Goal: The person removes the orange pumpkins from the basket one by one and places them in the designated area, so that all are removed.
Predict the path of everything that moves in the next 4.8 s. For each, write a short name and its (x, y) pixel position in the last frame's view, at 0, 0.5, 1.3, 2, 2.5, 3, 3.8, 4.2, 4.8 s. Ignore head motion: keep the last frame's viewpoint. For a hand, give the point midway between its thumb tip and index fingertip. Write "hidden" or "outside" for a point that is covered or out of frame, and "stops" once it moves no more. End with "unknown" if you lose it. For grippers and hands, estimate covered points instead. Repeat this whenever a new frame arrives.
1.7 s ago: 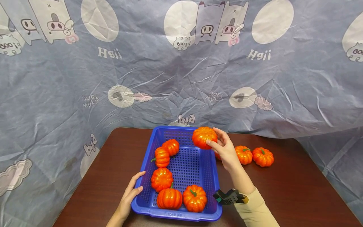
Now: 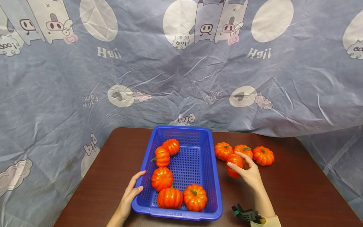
small orange pumpkin: (235, 166) (230, 170) (228, 171) stops
right hand: (237, 157) (231, 162) (234, 167) (233, 169) (239, 161) (221, 163) (198, 185) (193, 190) (193, 194)

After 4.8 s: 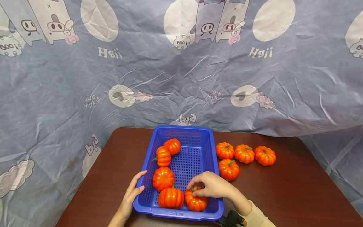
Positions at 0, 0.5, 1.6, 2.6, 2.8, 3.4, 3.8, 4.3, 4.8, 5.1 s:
small orange pumpkin: (196, 199) (195, 198) (207, 178) (243, 166) (248, 166) (253, 170) (251, 172) stops
right hand: (194, 194) (196, 192) (219, 168) (257, 157) (262, 157) (266, 160) (263, 162) (262, 161) (254, 155) (240, 154)

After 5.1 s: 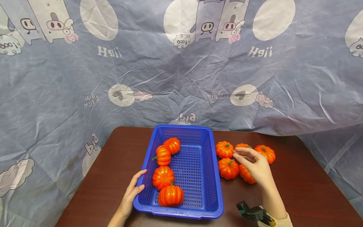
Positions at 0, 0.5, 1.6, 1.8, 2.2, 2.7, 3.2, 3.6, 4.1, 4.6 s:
small orange pumpkin: (171, 196) (171, 196) (171, 196) (171, 196) (171, 196) (169, 197) (170, 197) (171, 197) (171, 191) (189, 171)
right hand: (240, 153) (218, 158) (173, 181) (172, 184) (171, 189) (171, 193) (171, 197) (172, 197) (175, 190) (196, 174)

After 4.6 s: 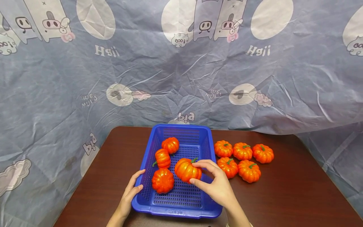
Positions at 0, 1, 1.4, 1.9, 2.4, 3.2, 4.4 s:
small orange pumpkin: (188, 170) (244, 154) (262, 156) (275, 164) (273, 171) stops
right hand: (195, 173) (251, 158) (267, 158) (280, 165) (279, 171) (283, 174) (237, 145)

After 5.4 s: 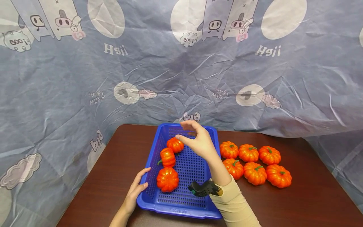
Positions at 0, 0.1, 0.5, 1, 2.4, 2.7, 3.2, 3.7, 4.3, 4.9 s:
small orange pumpkin: (167, 158) (167, 158) (167, 158) (167, 158) (169, 151) (173, 143) (182, 144) (205, 145) (226, 155) (239, 172)
right hand: (183, 130) (180, 131) (174, 138) (173, 147) (174, 149) (179, 142) (193, 143) (217, 146) (240, 157) (252, 175)

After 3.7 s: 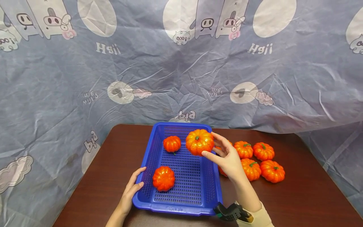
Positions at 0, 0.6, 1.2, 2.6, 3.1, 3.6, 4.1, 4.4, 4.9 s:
small orange pumpkin: (200, 143) (221, 152) (233, 169) (231, 188) stops
right hand: (211, 143) (234, 154) (247, 172) (242, 188) (247, 181) (246, 155) (227, 132) (211, 124) (190, 123)

